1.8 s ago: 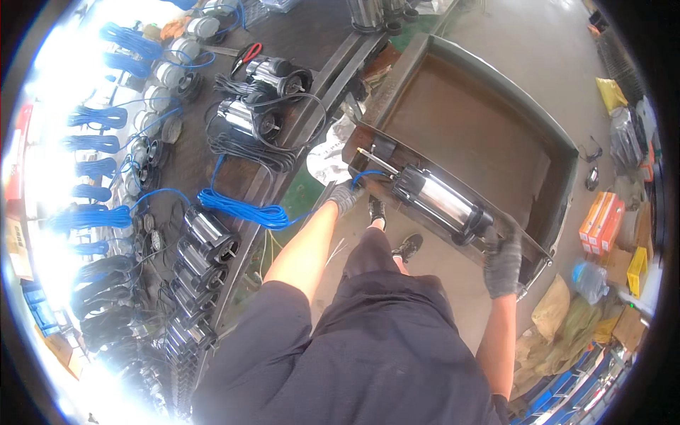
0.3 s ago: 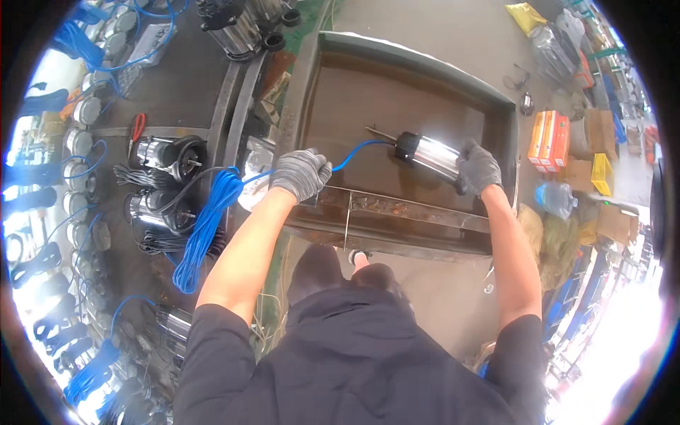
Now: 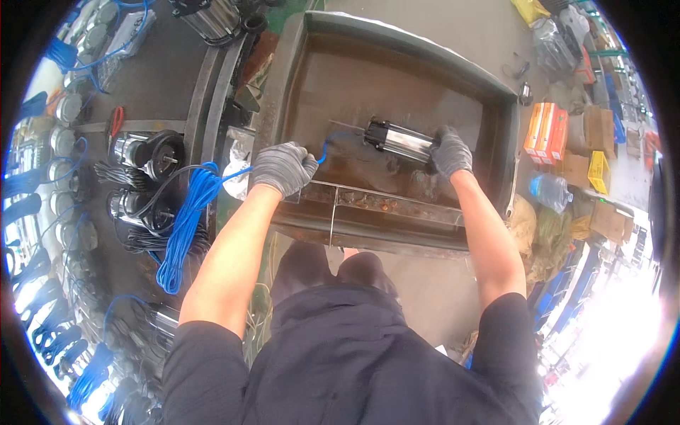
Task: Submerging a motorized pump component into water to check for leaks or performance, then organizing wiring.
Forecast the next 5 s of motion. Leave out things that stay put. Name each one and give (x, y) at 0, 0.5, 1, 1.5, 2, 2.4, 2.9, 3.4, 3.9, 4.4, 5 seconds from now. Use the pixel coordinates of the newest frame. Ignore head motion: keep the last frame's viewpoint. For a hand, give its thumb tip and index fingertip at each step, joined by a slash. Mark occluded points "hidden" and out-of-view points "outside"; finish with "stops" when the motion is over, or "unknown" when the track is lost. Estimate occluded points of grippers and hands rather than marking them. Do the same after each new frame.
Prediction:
steel pump with blue cable: (404, 142) (390, 143) stops
coiled blue cable: (189, 223) (186, 225) (190, 203) (185, 210) (187, 223) (194, 205) (204, 195) (210, 191) (216, 191) (221, 192) (230, 191)
thin metal tube fitting: (346, 125) (330, 129) stops
left hand: (310, 158)/(297, 162) (306, 159)/(294, 163) (299, 153)/(285, 158) (301, 153)/(284, 160) (306, 155)/(290, 163) (297, 152)/(282, 160) (295, 152)/(280, 158) stops
right hand: (435, 146)/(438, 137) (436, 150)/(437, 138) (481, 185)/(482, 186) (479, 186)/(481, 184) (481, 187)/(481, 188) stops

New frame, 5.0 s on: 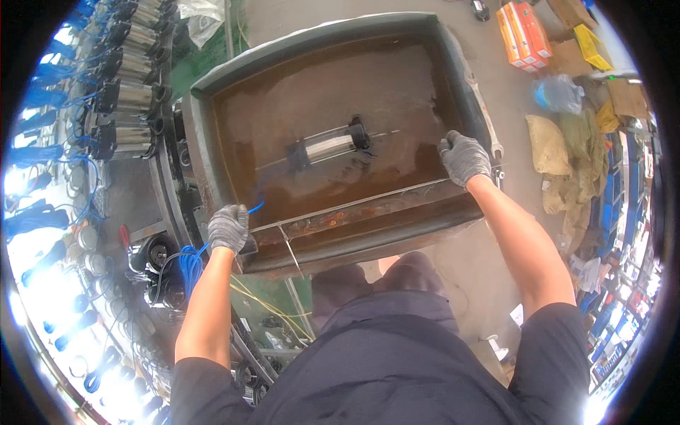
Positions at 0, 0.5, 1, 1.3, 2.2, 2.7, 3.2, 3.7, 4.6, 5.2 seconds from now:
steel pump with blue cable: (328, 145) (328, 145) (328, 145) (328, 145) (343, 146) (337, 155) (337, 160) (338, 160) (323, 165) (297, 258)
coiled blue cable: (191, 268) (191, 268) (197, 298) stops
thin metal tube fitting: (272, 164) (272, 164) (272, 164) (272, 164) hidden hidden hidden hidden hidden (227, 274)
left hand: (242, 205)/(238, 214) (242, 206)/(238, 212) (301, 156)/(296, 151) (325, 87)/(321, 94) (352, 140)/(342, 151) (340, 161)/(332, 158) (339, 167)/(332, 161) (339, 168)/(330, 165) (322, 174)/(304, 170) (339, 255)/(314, 242)
right hand: (445, 141)/(451, 144) (446, 140)/(451, 142) (445, 140)/(449, 143) (444, 141)/(448, 140) (442, 141)/(444, 144) (441, 141)/(443, 143) (441, 139)/(444, 142) (442, 139)/(444, 142) (442, 138)/(445, 137) (445, 133)/(448, 130)

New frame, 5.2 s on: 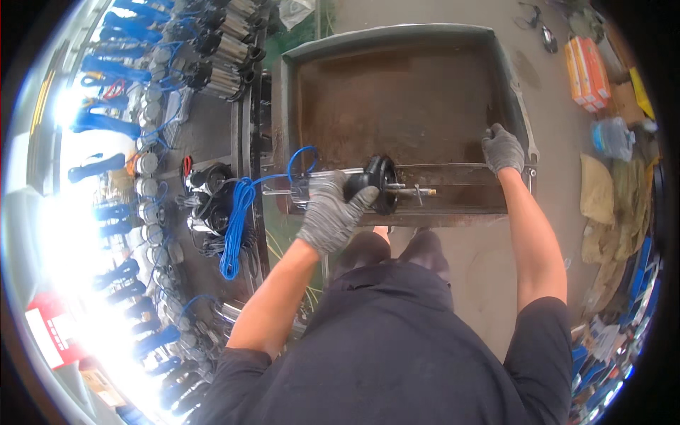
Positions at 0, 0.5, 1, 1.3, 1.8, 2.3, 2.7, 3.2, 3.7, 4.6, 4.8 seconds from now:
steel pump with blue cable: (340, 189) (359, 205) (366, 206) (357, 203) (363, 202) stops
thin metal tube fitting: (277, 192) (291, 208) (288, 209) (307, 204) (311, 203) (305, 205) (300, 206) (306, 205) (304, 205) (309, 199) (288, 192)
left hand: (375, 192)/(358, 183) (414, 213)/(394, 209) (358, 196)/(355, 192) (292, 193)/(287, 188) (308, 189)/(314, 202) (306, 201)/(309, 201) (302, 207)/(304, 193) (310, 214)/(305, 194) (302, 201)/(304, 191) (298, 194)/(305, 201) (276, 192)/(287, 197)
right hand: (489, 132)/(493, 132) (488, 130)/(493, 130) (470, 136)/(472, 134) (381, 189)/(387, 177) (392, 187)/(397, 178) (397, 184)/(403, 177) (394, 182)/(403, 179) stops

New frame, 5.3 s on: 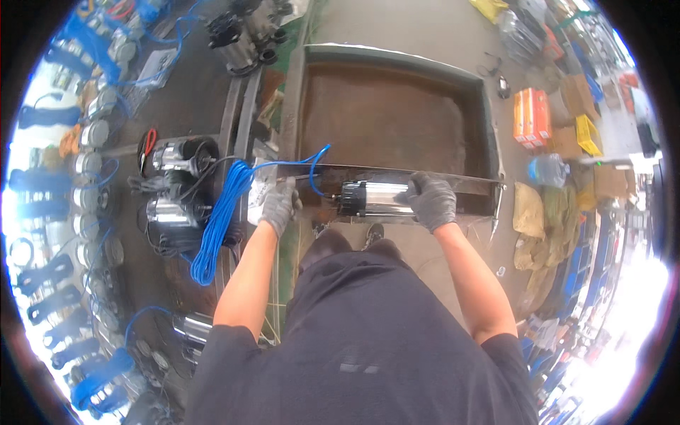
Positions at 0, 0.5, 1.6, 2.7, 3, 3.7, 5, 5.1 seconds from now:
coiled blue cable: (220, 220) (220, 220) (220, 220) (220, 220) (220, 220) (220, 225) (154, 300) (140, 301)
left hand: (294, 179)/(296, 192) (352, 221)/(349, 187) (348, 218)/(344, 185) (348, 217)/(344, 185) (352, 217)/(349, 184) (273, 195)/(272, 192) (149, 310)/(149, 281) (130, 319)/(128, 288)
right hand: (410, 183)/(415, 181) (438, 198)/(441, 203) (436, 196)/(424, 194) (429, 194)/(429, 210) (440, 198)/(436, 198) (436, 209)/(432, 207) (418, 190)/(421, 182) (418, 187)/(421, 179)

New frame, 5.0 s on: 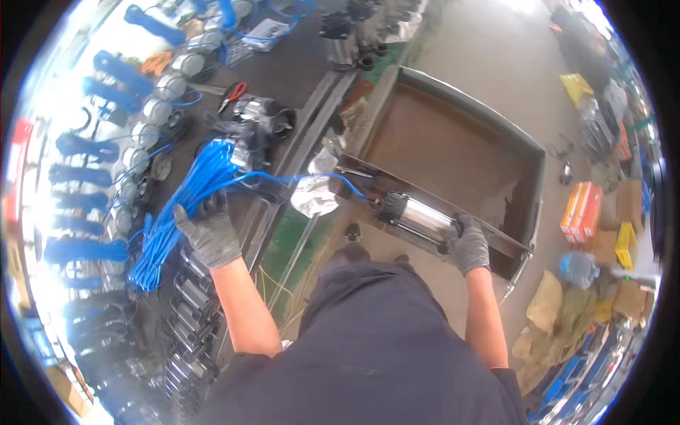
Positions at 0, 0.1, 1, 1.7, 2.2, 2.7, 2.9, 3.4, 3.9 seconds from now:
steel pump with blue cable: (424, 219) (424, 218) (474, 237) (479, 238) (480, 240) (480, 243) (464, 232) (443, 225) (478, 235)
coiled blue cable: (183, 210) (170, 205) (75, 70) (76, 109) (95, 95) (120, 75) (93, 90) (63, 120) (104, 113)
left hand: (178, 207)/(190, 189) (158, 204)/(170, 184) (55, 112)/(72, 85) (43, 155)/(67, 88) (59, 124)/(85, 92) (86, 104)/(112, 77) (77, 122)/(95, 98) (44, 175)/(58, 136) (67, 137)/(94, 98)
right hand: (453, 224)/(458, 220) (453, 222)/(459, 218) (486, 242)/(488, 227) (485, 233)/(488, 228) (480, 239)/(481, 227) (484, 244)/(484, 232) (488, 245)/(490, 238) (480, 237)/(484, 231) (482, 232)/(487, 224)

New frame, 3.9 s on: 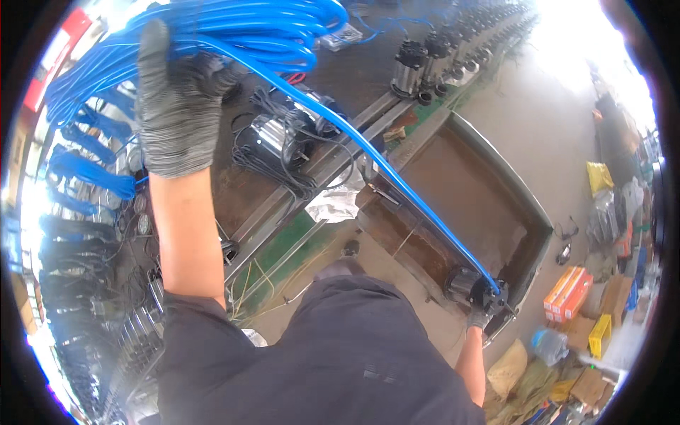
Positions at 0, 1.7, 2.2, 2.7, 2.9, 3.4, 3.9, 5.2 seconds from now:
steel pump with blue cable: (476, 288) (359, 109) (345, 95) stops
coiled blue cable: (197, 42) outside outside outside outside (229, 19) stops
left hand: (150, 43)/(191, 22) (260, 35)/(256, 31) (303, 6)/outside (306, 14)/(281, 4) (297, 28)/(288, 18) (295, 163)/(283, 154) (275, 174)/(268, 165) (283, 198)/(273, 187)
right hand: (478, 287)/(484, 280) (376, 109)/(388, 112) (448, 186)/(449, 190) (448, 242)/(445, 246) (443, 222)/(440, 229) (400, 230)/(399, 229) (411, 247)/(410, 245) (302, 154)/(303, 139)

